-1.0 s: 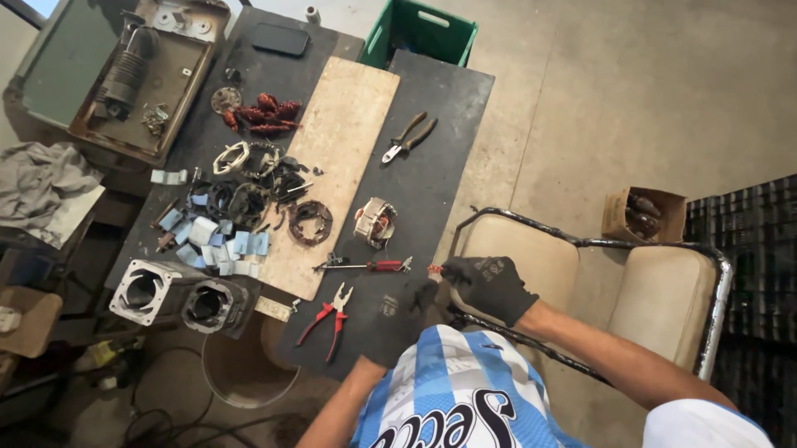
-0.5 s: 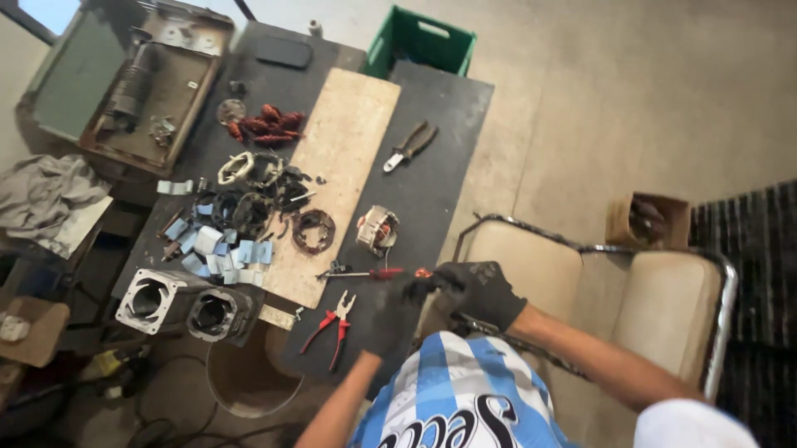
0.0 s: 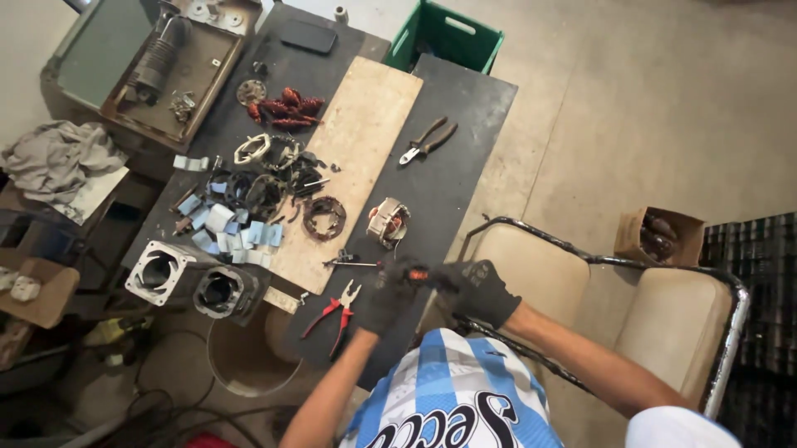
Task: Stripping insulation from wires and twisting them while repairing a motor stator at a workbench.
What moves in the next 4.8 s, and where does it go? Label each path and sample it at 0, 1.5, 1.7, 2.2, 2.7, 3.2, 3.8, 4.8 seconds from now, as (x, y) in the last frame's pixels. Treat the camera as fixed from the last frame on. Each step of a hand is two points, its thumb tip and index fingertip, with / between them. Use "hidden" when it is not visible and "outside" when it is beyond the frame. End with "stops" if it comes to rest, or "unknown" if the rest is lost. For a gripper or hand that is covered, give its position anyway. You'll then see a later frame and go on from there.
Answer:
twisted copper wire bundle: (417, 275) (394, 286) (398, 288) (407, 298) (429, 283) (452, 257) (446, 225) (470, 231)
left hand: (419, 277)/(424, 268) (403, 300)/(405, 299) (410, 296)/(405, 293) (439, 303)/(415, 292) (467, 296)/(455, 290) (442, 263)/(441, 261) (452, 253)/(447, 264) (433, 251)/(439, 249)
right hand: (438, 294)/(437, 286) (422, 316)/(419, 299) (416, 304)/(413, 295) (426, 304)/(426, 306) (462, 291)/(471, 301) (478, 266)/(469, 262) (474, 249)/(469, 253) (489, 244)/(495, 249)

